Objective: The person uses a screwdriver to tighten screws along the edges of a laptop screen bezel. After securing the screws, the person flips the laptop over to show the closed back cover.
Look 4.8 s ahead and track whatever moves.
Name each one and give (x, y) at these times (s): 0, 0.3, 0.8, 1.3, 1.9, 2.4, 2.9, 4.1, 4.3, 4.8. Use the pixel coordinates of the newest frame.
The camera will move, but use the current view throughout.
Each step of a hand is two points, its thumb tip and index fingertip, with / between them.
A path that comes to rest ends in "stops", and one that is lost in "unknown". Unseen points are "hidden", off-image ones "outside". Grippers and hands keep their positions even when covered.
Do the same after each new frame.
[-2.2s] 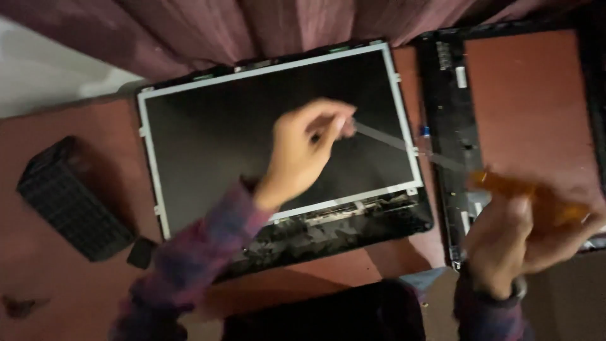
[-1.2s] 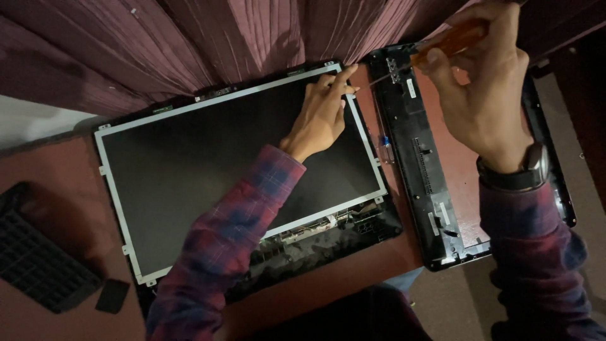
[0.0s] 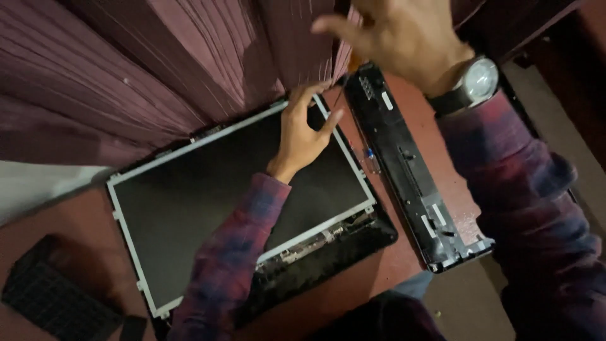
orange-handled screwdriver: (354, 64) (355, 54) (357, 33) (355, 54) (356, 47) (354, 65) (382, 109) stops
computer body with silver-edged LCD screen: (244, 210) (244, 210) (244, 210) (244, 210) (244, 210) (254, 214) (258, 212) (258, 220) stops
left hand: (341, 109)/(332, 85) (358, 54)/(336, 14) (364, 62)/(365, 42) (365, 73)/(365, 47) (359, 66)/(370, 51) (333, 123)/(319, 88) (361, 149)/(356, 102) (387, 121)/(384, 59) (390, 122)/(384, 58) (391, 122)/(383, 63)
right hand: (320, 30)/(361, 21) (300, 17)/(358, 14) (328, 43)/(349, 8) (370, 34)/(361, 36) (384, 22)/(360, 23) (343, 44)/(364, 26) (352, 113)/(413, 105) (384, 138)/(381, 96) (414, 105)/(367, 95) (366, 107)/(418, 94)

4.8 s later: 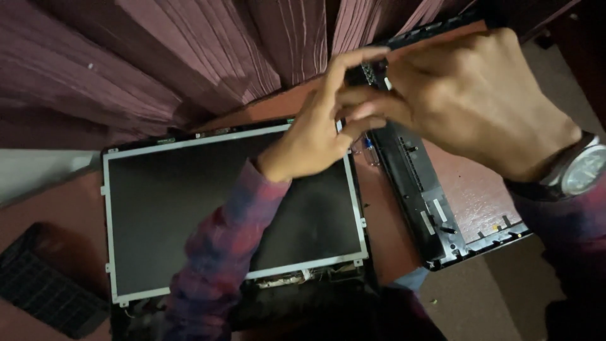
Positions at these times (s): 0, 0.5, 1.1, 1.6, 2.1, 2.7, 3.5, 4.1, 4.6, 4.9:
orange-handled screwdriver: (379, 112) (381, 109) (383, 114) (381, 117) (379, 119) (383, 109) (384, 95) (381, 130) (379, 132) (380, 112)
left hand: (388, 124)/(380, 54) (413, 144)/(389, 68) (390, 126)/(376, 39) (386, 126)/(388, 57) (404, 134)/(380, 62) (389, 124)/(372, 32) (401, 115)/(375, 57) (404, 156)/(387, 67) (388, 145)/(372, 81) (391, 136)/(377, 66)
right hand: (359, 106)/(422, 90) (392, 110)/(395, 85) (426, 93)/(382, 96) (359, 103)/(432, 103) (398, 121)/(402, 111) (429, 100)/(395, 92) (395, 103)/(394, 71) (371, 120)/(376, 99) (400, 126)/(364, 102) (379, 121)/(388, 108)

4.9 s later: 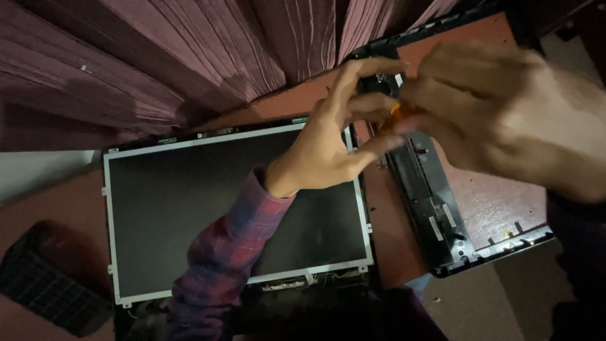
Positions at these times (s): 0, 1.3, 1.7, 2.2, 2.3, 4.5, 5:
orange-handled screwdriver: (396, 117) (387, 107) (431, 127) hidden hidden hidden (47, 314)
black Axioo screen bezel: (419, 169) (419, 169) (419, 169) (419, 169) (419, 169) outside outside
left hand: (406, 141)/(395, 67) (353, 175)/(348, 110) (294, 289)/(282, 227) (305, 280)/(290, 221) (303, 284)/(288, 224) unknown
right hand: (394, 126)/(404, 112) (384, 139)/(389, 100) (487, 174)/(469, 197) unknown

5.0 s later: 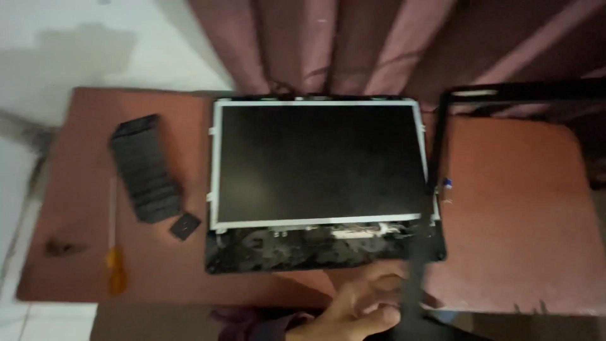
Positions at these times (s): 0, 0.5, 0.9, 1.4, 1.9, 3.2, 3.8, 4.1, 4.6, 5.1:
black Axioo screen bezel: (452, 294) (336, 283) (320, 264) (324, 234) (329, 232) (329, 263) stops
left hand: (389, 313)/(409, 269) (181, 292)/(161, 257) (192, 234)/(183, 218) (208, 215)/(196, 202) (217, 217)/(209, 214) (211, 96)/(206, 116) (235, 98)/(227, 115) (291, 97)/(275, 108) (297, 94)/(279, 110) (323, 99)/(311, 106)

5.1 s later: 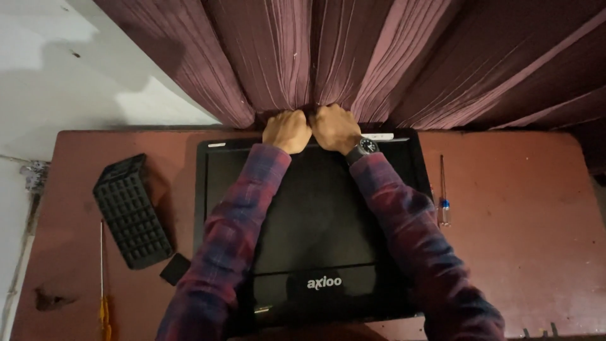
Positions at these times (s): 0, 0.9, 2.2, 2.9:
left hand: (311, 122)/(300, 129) (230, 122)/(216, 145) (216, 129)/(211, 152) (223, 128)/(214, 149)
right hand: (304, 122)/(315, 126) (358, 116)/(375, 129) (387, 115)/(393, 133) (341, 121)/(353, 136)

